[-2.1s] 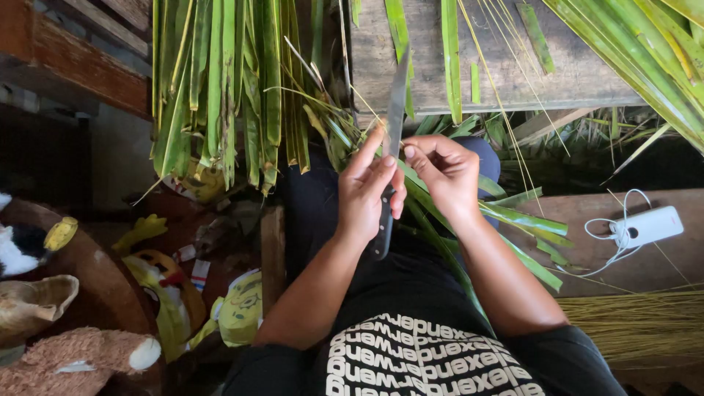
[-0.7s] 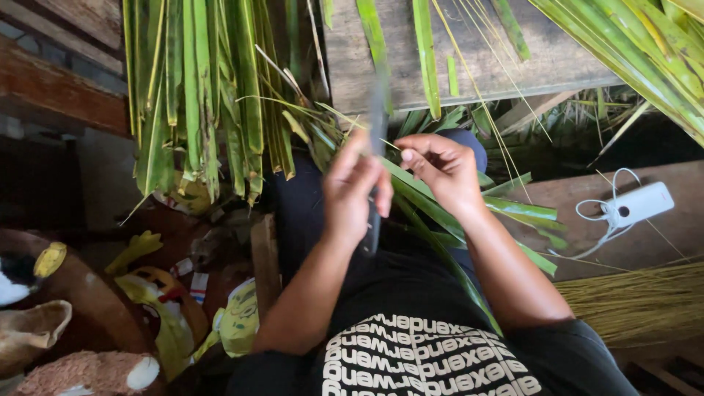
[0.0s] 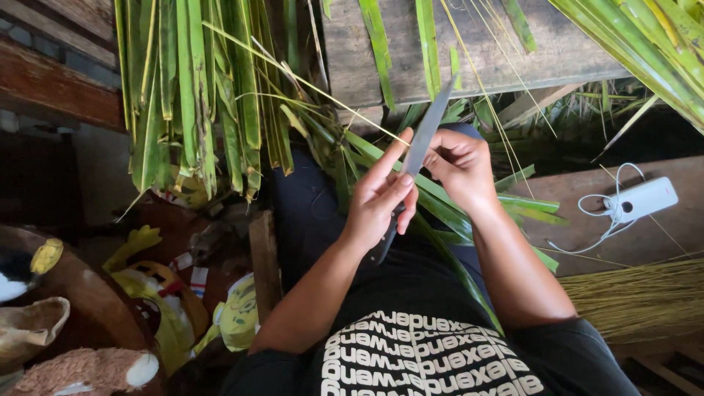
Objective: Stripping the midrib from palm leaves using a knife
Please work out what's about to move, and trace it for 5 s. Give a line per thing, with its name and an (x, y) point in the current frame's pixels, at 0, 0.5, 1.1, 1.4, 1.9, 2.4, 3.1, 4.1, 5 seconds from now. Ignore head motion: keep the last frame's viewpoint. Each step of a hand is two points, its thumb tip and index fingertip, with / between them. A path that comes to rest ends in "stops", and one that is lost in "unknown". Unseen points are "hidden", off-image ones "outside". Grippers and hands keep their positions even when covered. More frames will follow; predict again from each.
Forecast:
black-handled knife: (412, 165) (385, 151) (403, 161) (392, 154) (385, 146) (384, 144) (382, 148) (377, 146) (358, 138)
palm leaflet with long bare midrib: (352, 111) (344, 108) (343, 95) (341, 96) (344, 95) (353, 86) (348, 89) (340, 89) (330, 95)
left hand: (409, 179)/(403, 130) (381, 164)/(372, 117) (398, 176)/(392, 129) (386, 166)/(379, 121) (381, 159)/(373, 117) (381, 158)/(375, 114) (381, 157)/(370, 114) (380, 155)/(368, 113) (356, 144)/(342, 107)
right hand: (418, 152)/(418, 157) (417, 151)/(412, 154) (418, 147)/(414, 153) (412, 145)/(409, 153) (401, 132)/(397, 138) (403, 127)/(394, 134) (392, 130)/(391, 126) (386, 133)/(384, 128) (394, 141)/(390, 131)

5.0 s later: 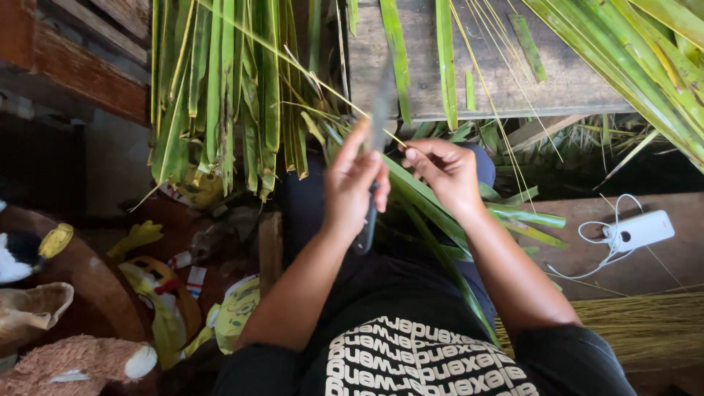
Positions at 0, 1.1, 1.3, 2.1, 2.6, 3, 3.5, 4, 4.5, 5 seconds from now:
black-handled knife: (376, 148) (390, 158) (396, 164) (378, 154) (339, 135) (411, 167) (392, 159) (371, 147) (406, 166) (374, 151)
palm leaflet with long bare midrib: (352, 106) (355, 108) (355, 108) (355, 108) (377, 121) (368, 107) (359, 111) (355, 118) (364, 109) (355, 115)
left hand: (374, 155)/(363, 117) (389, 164)/(379, 123) (396, 172)/(388, 132) (380, 160)/(366, 119) (340, 141)/(316, 103) (410, 178)/(399, 132) (393, 164)/(385, 123) (371, 153)/(358, 117) (407, 176)/(402, 136) (376, 158)/(363, 117)
right hand: (410, 155)/(406, 145) (404, 151)/(402, 148) (406, 147)/(402, 144) (401, 157)/(399, 152) (416, 162)/(414, 157) (417, 153)/(414, 150) (410, 156)/(407, 149) (409, 160)/(407, 155) (414, 152)/(411, 149) (411, 154)/(406, 154)

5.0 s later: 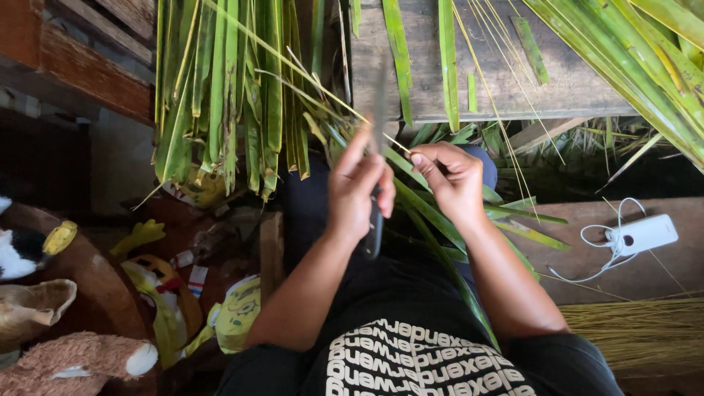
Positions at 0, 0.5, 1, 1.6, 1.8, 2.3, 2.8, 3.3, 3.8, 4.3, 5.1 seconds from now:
black-handled knife: (376, 152) (379, 153) (402, 168) (386, 161) (410, 171) (411, 174) (406, 170) (402, 170) (395, 176) (394, 166) (388, 158)
palm leaflet with long bare midrib: (357, 116) (356, 118) (355, 121) (358, 127) (366, 119) (372, 118) (370, 119) (371, 118) (372, 121) (372, 115) (371, 109)
left hand: (378, 158)/(366, 118) (380, 162)/(367, 126) (401, 181)/(382, 132) (384, 168)/(376, 133) (408, 181)/(401, 142) (409, 185)/(410, 143) (404, 182)/(400, 139) (401, 182)/(400, 137) (389, 185)/(401, 149) (393, 177)/(392, 139) (389, 164)/(383, 129)

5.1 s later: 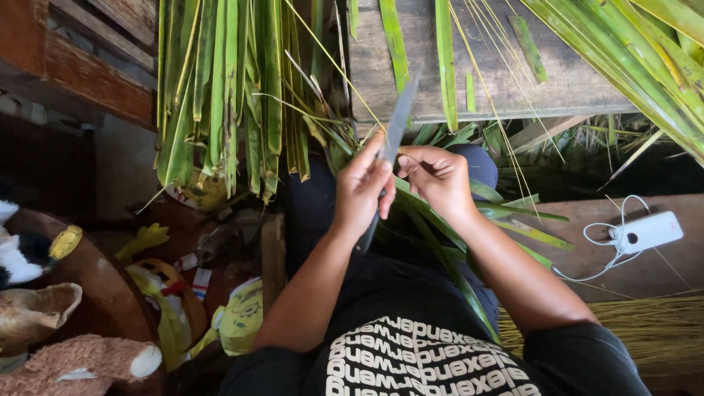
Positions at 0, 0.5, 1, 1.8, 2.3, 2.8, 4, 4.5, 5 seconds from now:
black-handled knife: (386, 157) (386, 158) (396, 164) (375, 152) (381, 150) (346, 135) (399, 161) (392, 159) (393, 161)
palm leaflet with long bare midrib: (368, 109) (368, 112) (372, 108) (361, 117) (365, 116) (372, 136) (371, 115) (368, 118) (381, 106)
left hand: (387, 163)/(380, 129) (387, 164)/(380, 128) (397, 172)/(390, 132) (376, 157)/(367, 122) (383, 157)/(373, 120) (345, 141)/(332, 109) (398, 169)/(396, 132) (393, 166)/(386, 131) (392, 171)/(372, 124)
right hand: (404, 160)/(398, 153) (402, 164)/(396, 148) (407, 165)/(400, 144) (410, 174)/(399, 151) (410, 174)/(399, 150) (418, 178)/(406, 157) (420, 163)/(410, 159) (420, 163)/(411, 157) (427, 164)/(415, 158)

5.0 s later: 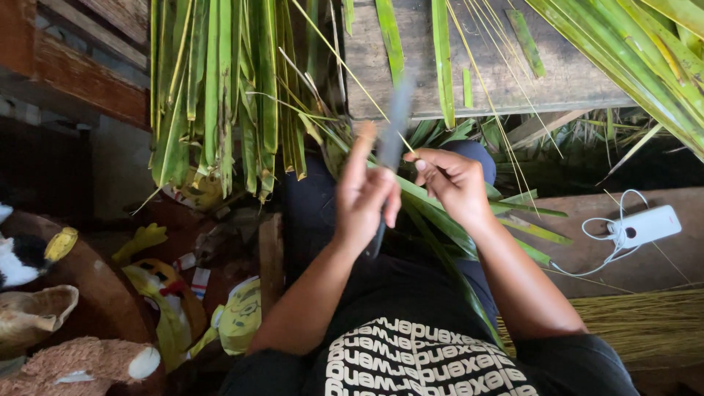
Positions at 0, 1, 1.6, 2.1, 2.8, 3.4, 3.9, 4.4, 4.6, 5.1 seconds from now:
black-handled knife: (388, 162) (382, 159) (410, 176) (400, 168) (384, 156) (368, 150) (403, 171) (415, 178) (413, 174) (393, 161)
palm leaflet with long bare midrib: (376, 107) (371, 125) (380, 119) (374, 119) (363, 119) (355, 122) (363, 117) (368, 123) (369, 119) (364, 126)
left hand: (388, 171)/(367, 125) (381, 164)/(374, 128) (409, 186)/(405, 146) (397, 174)/(393, 143) (385, 162)/(374, 130) (369, 155)/(356, 123) (404, 179)/(393, 135) (416, 184)/(410, 141) (414, 180)/(408, 140) (393, 165)/(384, 134)
right hand: (423, 164)/(411, 158) (417, 176)/(413, 171) (424, 166)/(415, 166) (412, 167)/(407, 174) (402, 168)/(396, 161) (405, 172)/(397, 162) (420, 163)/(418, 161) (435, 161)/(424, 163) (428, 161)/(421, 161) (417, 168)/(412, 160)

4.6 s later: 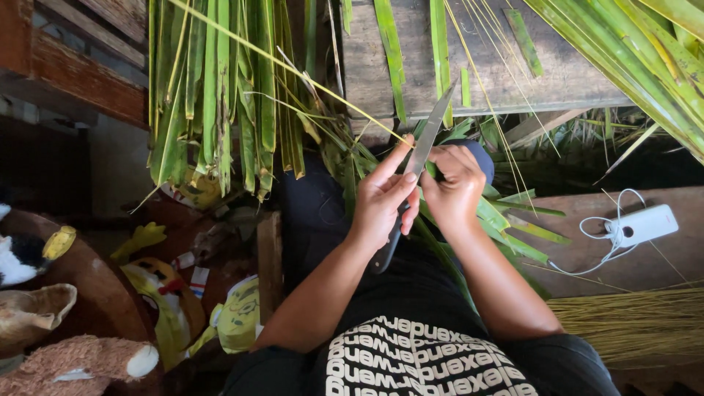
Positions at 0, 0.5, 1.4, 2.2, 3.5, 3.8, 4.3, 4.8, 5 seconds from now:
black-handled knife: (412, 172) (392, 159) (364, 140) (389, 197) (391, 169) (416, 190) (411, 183) (367, 155) (360, 150)
palm leaflet with long bare midrib: (368, 117) (364, 123) (374, 128) (455, 132) (410, 163) (428, 157) (423, 150) (408, 174) (407, 180)
left hand: (413, 178)/(408, 138) (393, 163)/(384, 131) (363, 143)/(354, 113) (388, 209)/(385, 173) (390, 171)/(394, 177) (415, 196)/(410, 152) (408, 189)/(406, 151) (365, 155)/(359, 129) (358, 154)/(349, 127)
right hand: (428, 158)/(421, 159) (417, 165)/(412, 158) (422, 159)/(418, 156) (439, 141)/(440, 131) (433, 182)/(429, 179) (433, 182)/(422, 188) (433, 181)/(416, 185) (423, 190)/(414, 196) (419, 194)/(411, 194)

